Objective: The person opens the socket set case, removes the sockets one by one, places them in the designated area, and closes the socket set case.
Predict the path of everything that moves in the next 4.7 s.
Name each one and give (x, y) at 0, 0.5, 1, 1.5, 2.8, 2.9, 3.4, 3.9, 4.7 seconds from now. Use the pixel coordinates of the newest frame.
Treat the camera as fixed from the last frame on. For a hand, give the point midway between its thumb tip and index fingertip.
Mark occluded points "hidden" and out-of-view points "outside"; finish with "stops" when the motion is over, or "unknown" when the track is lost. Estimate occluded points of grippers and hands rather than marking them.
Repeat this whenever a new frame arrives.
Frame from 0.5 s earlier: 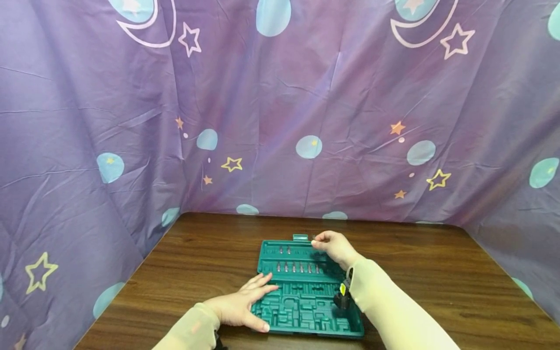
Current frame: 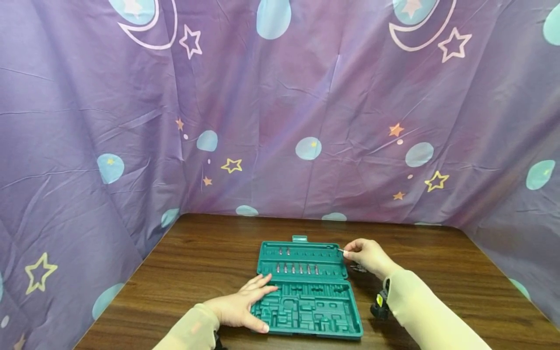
silver bit socket: (344, 252) (360, 269) stops
right hand: (350, 251) (369, 268) (370, 272) (371, 273) (309, 247) (304, 248) (296, 249) stops

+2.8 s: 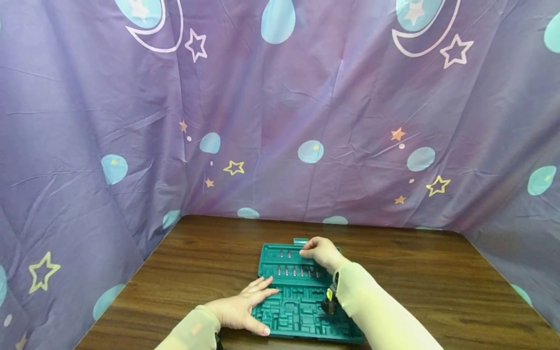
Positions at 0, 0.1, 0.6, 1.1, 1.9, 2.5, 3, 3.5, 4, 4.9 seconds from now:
silver bit socket: (290, 255) (290, 255) (290, 255) (289, 256) (288, 255) (290, 249) (311, 245) (348, 256) (364, 277) (364, 281)
right hand: (310, 250) (305, 251) (297, 252) (299, 252) (295, 252) (296, 249) (319, 247) (355, 256) (372, 276) (375, 280)

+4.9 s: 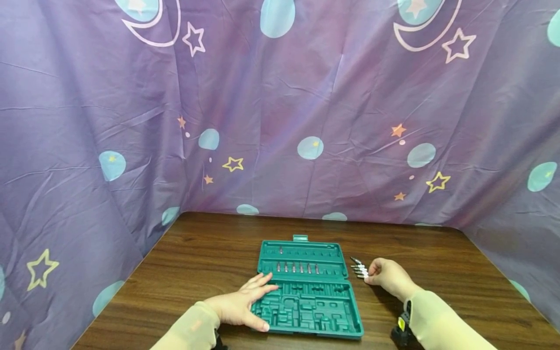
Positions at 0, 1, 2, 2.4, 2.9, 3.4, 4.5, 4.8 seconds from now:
silver bit socket: (281, 251) (281, 251) (281, 251) (280, 252) (280, 252) (279, 250) (315, 244) (334, 251)
right hand: (374, 276) (326, 240) (291, 241) (289, 248) (291, 249) (288, 247) (323, 243) (340, 249)

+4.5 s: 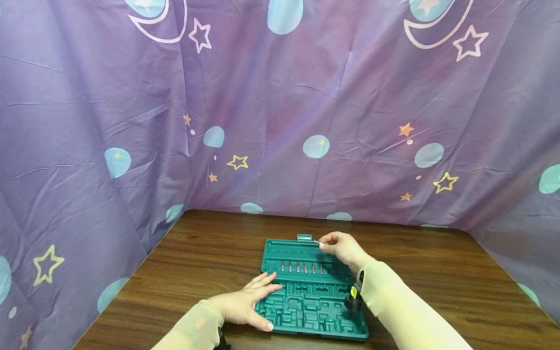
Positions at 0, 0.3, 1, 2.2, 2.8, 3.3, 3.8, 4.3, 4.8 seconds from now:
silver bit socket: (319, 244) (339, 251) (369, 277) (374, 283) stops
right hand: (327, 243) (345, 249) (376, 275) (371, 268) (334, 262) (329, 267) stops

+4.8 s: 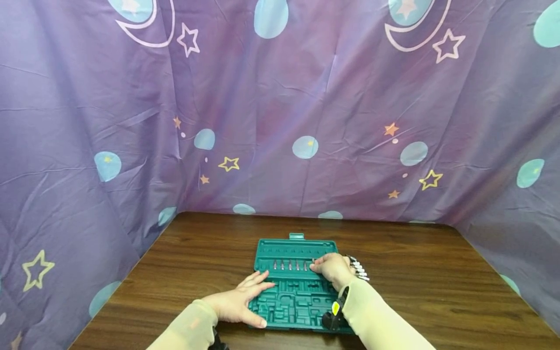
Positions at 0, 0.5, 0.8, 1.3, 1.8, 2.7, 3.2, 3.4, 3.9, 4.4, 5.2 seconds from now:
green socket set case: (301, 284) (301, 284) (300, 280) (298, 269) stops
silver bit socket: (312, 264) (316, 258) (336, 259) hidden hidden hidden (364, 286) stops
left hand: (279, 299) (279, 299) (279, 296) (278, 285) unknown
right hand: (321, 264) (324, 259) (342, 259) (368, 277) (371, 281) (334, 253) (369, 277) (371, 283) (371, 282) (371, 277) (313, 245)

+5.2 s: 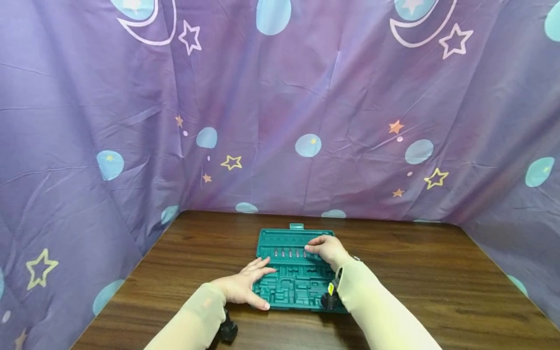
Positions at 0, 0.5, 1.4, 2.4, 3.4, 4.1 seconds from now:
silver bit socket: (305, 254) (303, 255) (304, 253) (312, 247) (360, 267) (370, 288)
right hand: (316, 244) (312, 252) (311, 252) (319, 246) (367, 264) (377, 286)

